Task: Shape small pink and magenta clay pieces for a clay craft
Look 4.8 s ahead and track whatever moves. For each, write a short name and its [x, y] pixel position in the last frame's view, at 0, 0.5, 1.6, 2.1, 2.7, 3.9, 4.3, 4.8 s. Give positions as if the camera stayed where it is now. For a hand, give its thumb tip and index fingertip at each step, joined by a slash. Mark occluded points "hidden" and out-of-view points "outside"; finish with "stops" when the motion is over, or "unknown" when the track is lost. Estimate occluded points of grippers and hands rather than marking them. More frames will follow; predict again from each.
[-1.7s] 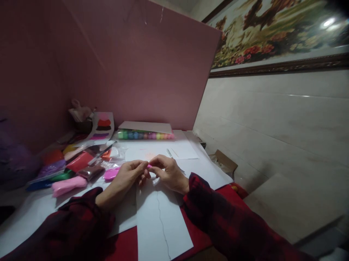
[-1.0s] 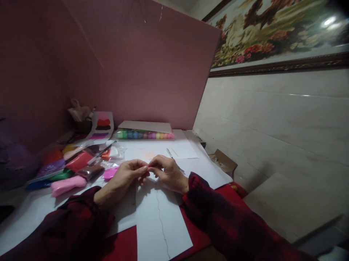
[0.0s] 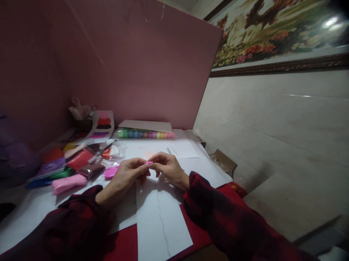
right hand: [148, 165]/[150, 162] [149, 166]/[151, 166] [151, 158]/[152, 162] [150, 168]/[150, 166] stops

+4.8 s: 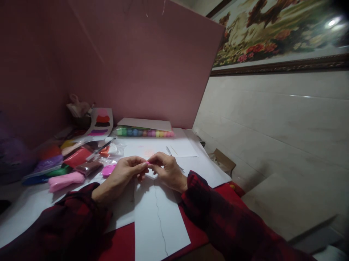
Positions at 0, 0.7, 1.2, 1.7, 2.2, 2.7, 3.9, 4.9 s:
left hand: [151, 163]/[148, 167] [151, 161]/[149, 164] [150, 160]/[148, 166] [150, 162]/[147, 166] [151, 163]/[148, 164] [153, 165]/[154, 156] [150, 162]/[147, 162] [148, 161]/[148, 162]
right hand: [147, 165]/[149, 165] [151, 157]/[152, 163] [148, 163]/[149, 163] [147, 167]/[149, 165] [147, 164]/[150, 163] [148, 159]/[150, 166] [150, 156]/[150, 167] [152, 155]/[155, 163]

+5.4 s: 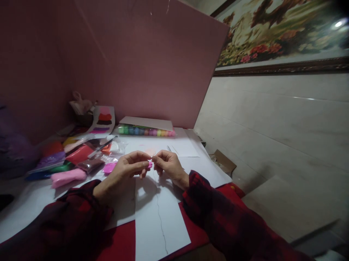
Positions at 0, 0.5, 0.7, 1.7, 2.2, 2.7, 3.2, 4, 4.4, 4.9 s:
small magenta clay piece: [150, 165] [150, 168] [150, 167] [148, 162] [146, 157] [147, 157] [149, 161] [147, 159] hidden hidden
left hand: [151, 162]/[151, 160] [151, 166]/[152, 163] [151, 168]/[149, 167] [149, 161]/[148, 159] [148, 156]/[147, 157] [148, 156]/[147, 157] [151, 160]/[149, 161] [146, 156]/[146, 160] [149, 159]/[147, 159] [151, 162]/[149, 163]

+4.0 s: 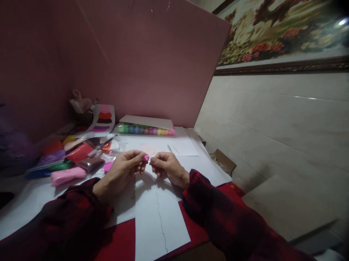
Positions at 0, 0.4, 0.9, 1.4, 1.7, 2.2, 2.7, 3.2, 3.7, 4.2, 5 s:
left hand: [146, 154]/[146, 159] [149, 157]/[147, 158] [151, 160]/[149, 162] [151, 158]/[148, 163] [155, 162]/[148, 167] [153, 161]/[147, 168] [151, 159]/[150, 165] [154, 161]/[149, 167] [151, 159]/[150, 162] [149, 156]/[149, 161] [149, 159]/[149, 160]

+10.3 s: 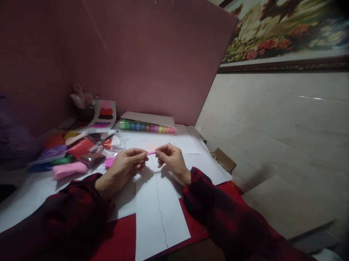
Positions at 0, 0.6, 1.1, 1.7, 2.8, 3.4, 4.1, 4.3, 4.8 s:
right hand: [153, 152]/[156, 153] [148, 160]/[148, 154] [149, 160]/[150, 158] [149, 158]/[152, 158] [148, 159]/[148, 156] [149, 158]/[150, 159] [154, 151]/[157, 152] [153, 152]/[156, 153] [149, 159]/[149, 157]

